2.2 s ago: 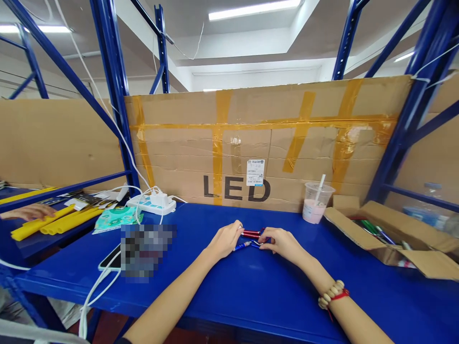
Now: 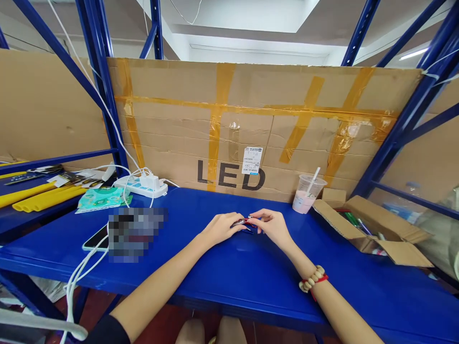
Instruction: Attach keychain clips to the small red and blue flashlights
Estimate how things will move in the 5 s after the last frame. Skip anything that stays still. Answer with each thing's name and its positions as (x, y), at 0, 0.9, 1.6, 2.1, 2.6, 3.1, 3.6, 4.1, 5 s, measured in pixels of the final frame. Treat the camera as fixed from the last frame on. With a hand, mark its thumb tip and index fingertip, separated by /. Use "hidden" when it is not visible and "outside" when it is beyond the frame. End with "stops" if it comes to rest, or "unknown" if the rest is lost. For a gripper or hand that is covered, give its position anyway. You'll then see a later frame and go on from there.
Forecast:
right hand: (247, 219)/(250, 218) (249, 225)/(251, 224) (246, 228)/(250, 231) (246, 224)/(250, 229) (246, 225)/(250, 229) (248, 225)/(250, 227) (248, 223)/(248, 224) (250, 219)/(248, 220) (250, 218)/(255, 223)

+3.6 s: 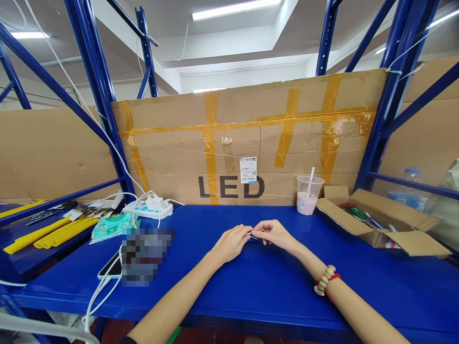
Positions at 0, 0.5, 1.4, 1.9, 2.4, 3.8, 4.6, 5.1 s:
left hand: (250, 235)/(253, 231) (248, 235)/(250, 233) (243, 238)/(241, 238) (247, 236)/(240, 239) (245, 235)/(244, 236) (244, 227)/(239, 228) (249, 234)/(251, 235) (247, 241)/(249, 241)
right hand: (251, 233)/(252, 234) (252, 228)/(252, 230) (253, 227)/(259, 231) (256, 225)/(258, 220) (260, 225)/(261, 218) (254, 227)/(256, 226) (252, 232)/(253, 231) (251, 238)/(255, 240)

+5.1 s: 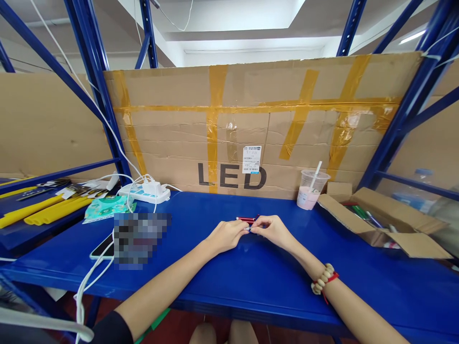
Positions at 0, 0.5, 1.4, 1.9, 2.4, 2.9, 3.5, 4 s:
left hand: (245, 231)/(246, 232) (248, 227)/(254, 219) (244, 222)/(247, 219) (245, 224)/(248, 221) (244, 225)/(249, 222) (244, 224)/(247, 222) (242, 221)/(245, 220) (242, 223)/(243, 223)
right hand: (249, 229)/(252, 230) (250, 225)/(253, 228) (252, 218)/(252, 220) (250, 220)/(252, 223) (251, 220)/(251, 224) (250, 220)/(251, 224) (250, 222)/(250, 222) (258, 222)/(256, 225)

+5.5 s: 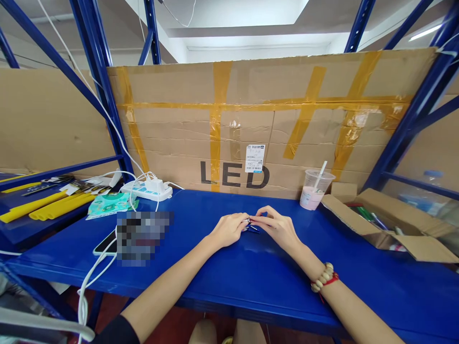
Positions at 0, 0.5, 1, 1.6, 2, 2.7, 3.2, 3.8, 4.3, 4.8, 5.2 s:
right hand: (254, 221)/(249, 218) (256, 221)/(253, 224) (252, 224)/(254, 227) (250, 224)/(251, 227) (252, 221)/(252, 214) (254, 223)/(253, 226) (252, 224)/(254, 225) (252, 222)/(254, 227) (251, 220)/(255, 222) (252, 221)/(256, 226) (252, 221)/(256, 228)

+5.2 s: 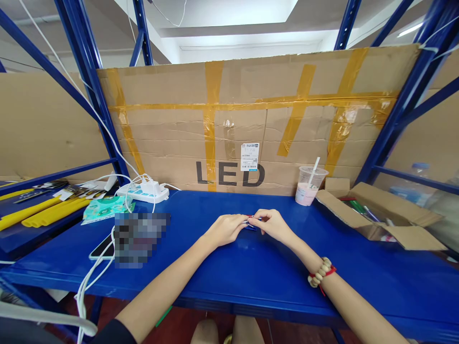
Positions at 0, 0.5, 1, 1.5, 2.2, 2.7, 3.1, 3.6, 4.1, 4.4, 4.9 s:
left hand: (246, 225)/(251, 221) (246, 224)/(250, 220) (245, 225)/(249, 224) (246, 224)/(247, 224) (239, 215)/(242, 215) (237, 210)/(239, 212) (236, 209)/(235, 218) (243, 216)/(239, 217) stops
right hand: (248, 219)/(252, 226) (248, 219)/(253, 229) (248, 223)/(252, 227) (246, 218)/(251, 232) (264, 209)/(265, 211) (272, 223)/(271, 222) (257, 220)/(255, 218) (247, 224)/(244, 218) (245, 227)/(241, 223) (245, 225)/(243, 223) (251, 213)/(248, 213)

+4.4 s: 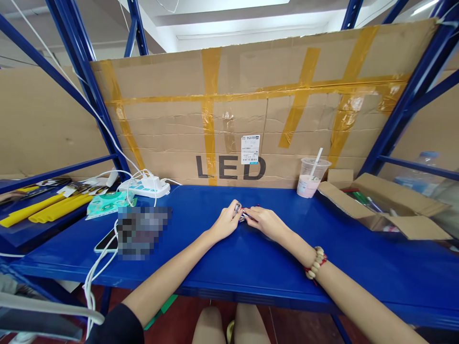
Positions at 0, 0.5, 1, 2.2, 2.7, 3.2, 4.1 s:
small red flashlight with keychain clip: (244, 211) (247, 211) (246, 210) (244, 210) (249, 211) (244, 207) (221, 199)
small blue flashlight with keychain clip: (239, 221) (239, 221) (239, 221) (242, 225) (246, 218) (243, 214) (220, 204)
left hand: (244, 209)/(240, 213) (244, 208)/(242, 212) (244, 208)/(246, 212) (237, 229)/(236, 226) (250, 222)/(253, 214) (242, 216)/(246, 210) (214, 207)/(215, 202)
right hand: (246, 217)/(244, 215) (251, 206)/(249, 205) (249, 208)/(245, 202) (257, 213)/(251, 209) (254, 222)/(253, 220) (253, 217)/(247, 217) (254, 218)/(247, 219)

